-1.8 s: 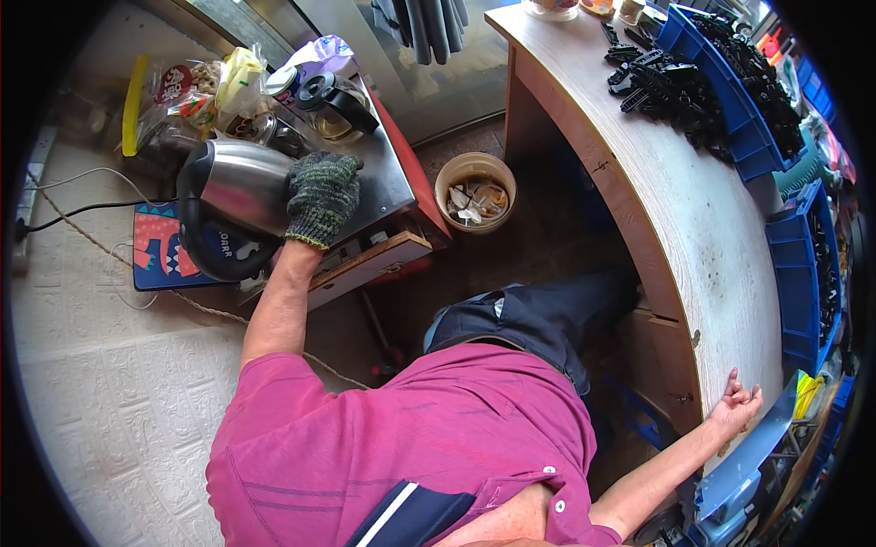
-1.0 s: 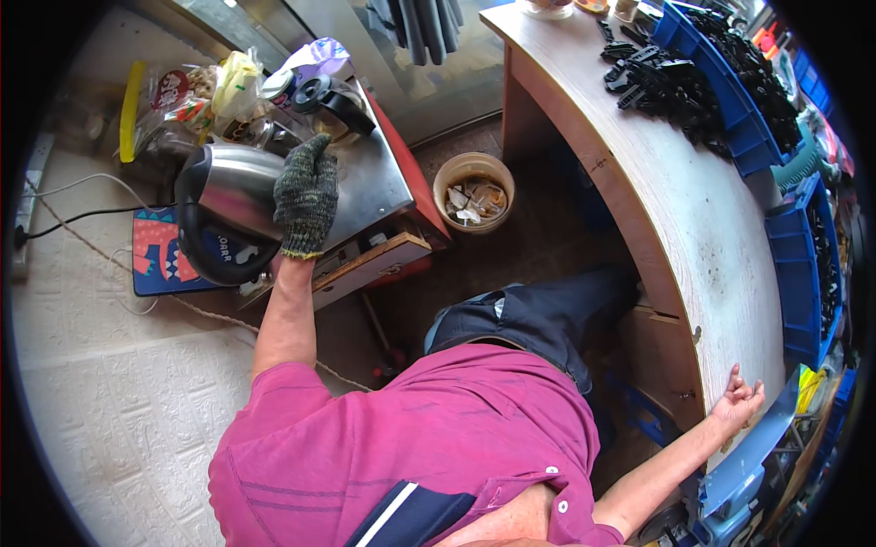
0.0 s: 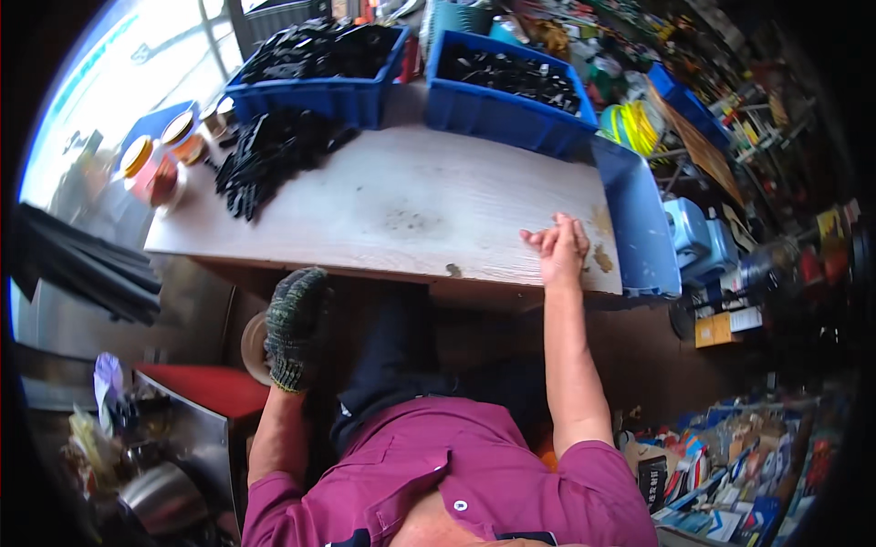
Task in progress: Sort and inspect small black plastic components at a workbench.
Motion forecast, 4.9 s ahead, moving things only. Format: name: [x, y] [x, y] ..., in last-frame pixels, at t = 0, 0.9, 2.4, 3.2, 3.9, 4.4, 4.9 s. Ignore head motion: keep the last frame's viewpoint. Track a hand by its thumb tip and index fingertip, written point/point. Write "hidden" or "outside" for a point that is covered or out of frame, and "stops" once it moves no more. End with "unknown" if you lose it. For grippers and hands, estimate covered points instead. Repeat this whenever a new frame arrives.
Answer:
handful of black plastic clips: hidden hidden hidden hidden [555, 103] [555, 97] [538, 78]
left hand: [318, 293]/[318, 274] [455, 148]/[464, 128] [545, 110]/[542, 108] [569, 109]/[562, 98] [570, 115]/[569, 107] [570, 103]/[564, 97] [555, 75]/[562, 63]
right hand: [560, 215]/[554, 217] [607, 180]/[600, 186] [604, 170]/[601, 177] [608, 169]/[607, 176] [604, 169]/[602, 176] [601, 168]/[599, 174] [595, 163]/[593, 170]

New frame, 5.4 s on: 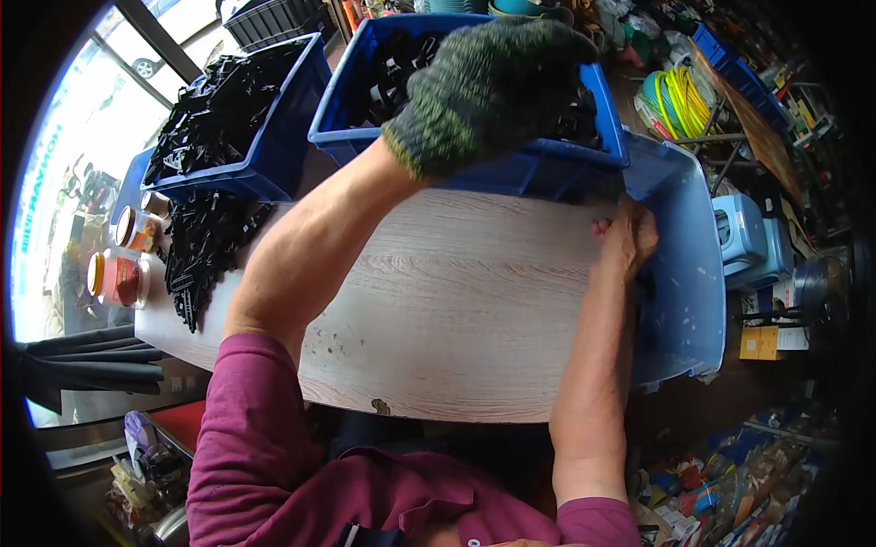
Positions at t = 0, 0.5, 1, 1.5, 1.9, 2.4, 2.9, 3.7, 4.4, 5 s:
handful of black plastic clips: [531, 98] [489, 229] [466, 221] [466, 221] [466, 221] [466, 221] [466, 221] [466, 221] [466, 221] hidden
handful of black plastic clips: hidden hidden hidden hidden hidden hidden hidden [466, 80] [394, 67] [448, 231]
left hand: [572, 97]/[585, 60] [504, 242]/[526, 220] [486, 214]/[509, 178] [513, 299]/[522, 282] [448, 126]/[449, 72] [461, 90]/[464, 68] [474, 90]/[482, 70] [477, 84]/[473, 71] [439, 40]/[437, 30] [476, 238]/[490, 203]
right hand: [623, 193]/[620, 201] [624, 190]/[622, 197] [624, 189]/[621, 196] [625, 189]/[622, 195] [622, 191]/[619, 198] [625, 189]/[624, 196] [636, 190]/[635, 194] [640, 192]/[638, 195] [628, 188]/[627, 196] [626, 189]/[623, 196]

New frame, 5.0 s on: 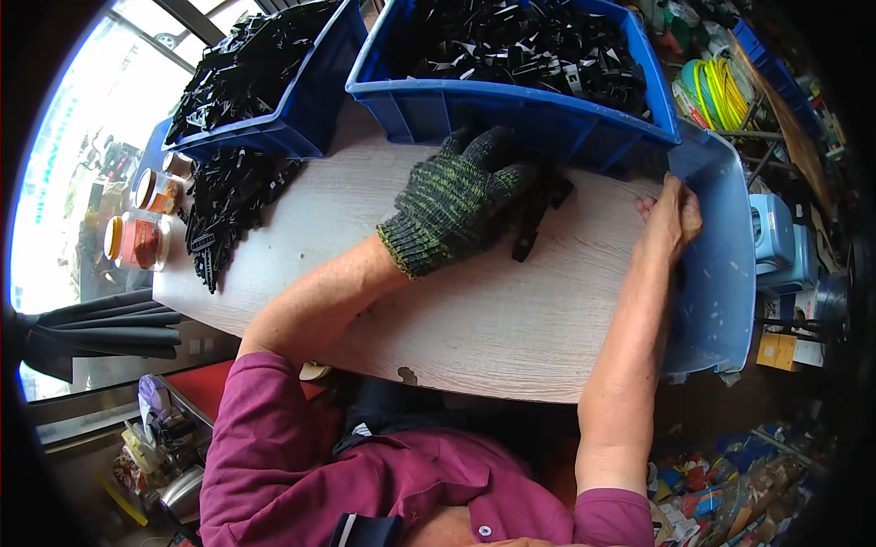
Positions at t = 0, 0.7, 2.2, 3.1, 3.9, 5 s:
left hand: [518, 204]/[536, 168] [494, 139]/[514, 101] [527, 63]/[541, 36] [556, 77]/[560, 62] [577, 61]/[569, 31] [556, 57]/[562, 42]

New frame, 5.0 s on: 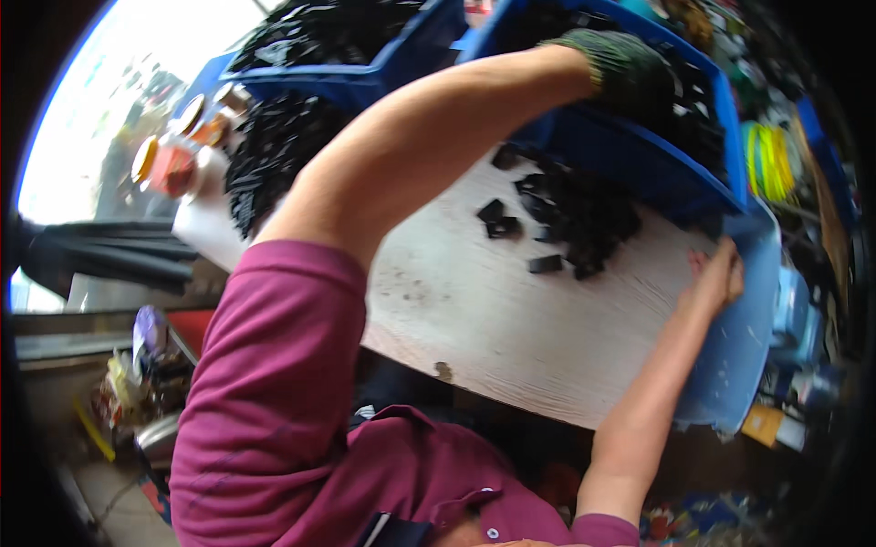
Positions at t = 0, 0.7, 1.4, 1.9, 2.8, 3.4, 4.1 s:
handful of black plastic clips: [652, 104] [642, 77] [567, 206] [568, 225] hidden hidden hidden
handful of black plastic clips: hidden hidden hidden hidden hidden [622, 75] [626, 53]
left hand: [656, 97]/[662, 83] [665, 77]/[677, 50] [580, 216]/[605, 176] [605, 142]/[631, 113] [620, 77]/[621, 59] [628, 71]/[623, 50] [641, 60]/[633, 44]
right hand: [723, 227]/[721, 232] [720, 230]/[713, 235] [721, 229]/[714, 233] [719, 230]/[712, 235] [721, 235]/[717, 236] [730, 235]/[726, 237] [732, 244]/[727, 247]

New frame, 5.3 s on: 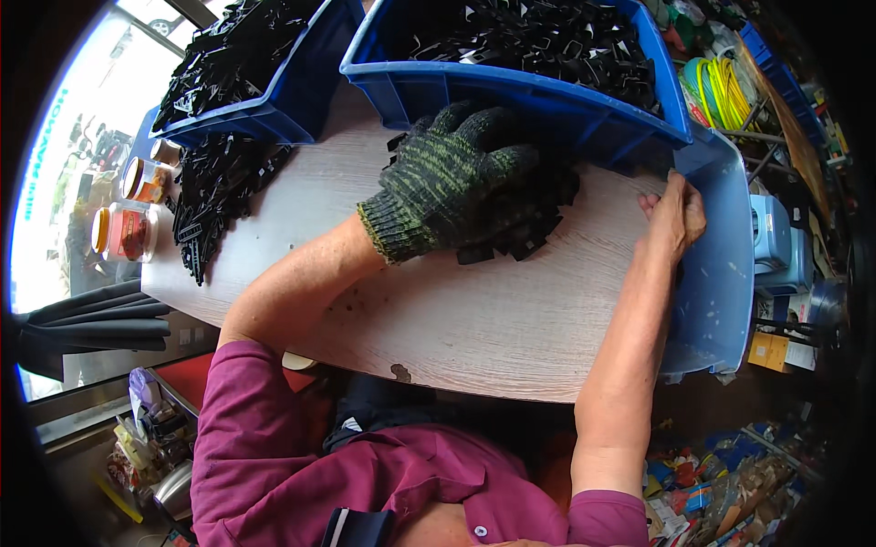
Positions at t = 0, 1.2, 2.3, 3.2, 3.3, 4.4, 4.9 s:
handful of black plastic clips: hidden hidden hidden hidden hidden [566, 44] [532, 23]
left hand: [510, 187]/[537, 148] [457, 243]/[473, 203] [466, 248]/[471, 171] [569, 55]/[572, 37] [566, 53]/[569, 36] [576, 57]/[579, 39] [567, 29]/[576, 5]

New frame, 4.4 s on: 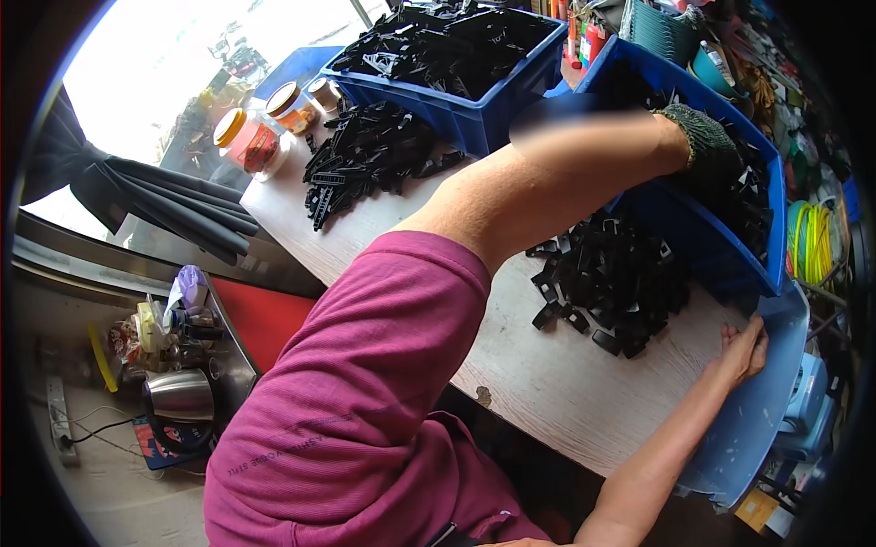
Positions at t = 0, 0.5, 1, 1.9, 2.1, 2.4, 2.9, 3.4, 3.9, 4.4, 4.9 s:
handful of black plastic clips: [719, 175] [703, 149] [745, 185] [656, 277] [655, 292] [655, 292] [655, 292] hidden hidden hidden hidden
left hand: [720, 187]/[725, 169] [722, 160]/[733, 140] [749, 194]/[758, 165] [659, 284]/[692, 236] [659, 274]/[690, 223] [670, 260]/[683, 205] [698, 206]/[720, 169] [753, 223]/[770, 202] [732, 212]/[737, 194] [741, 234]/[748, 222] [744, 219]/[744, 202]

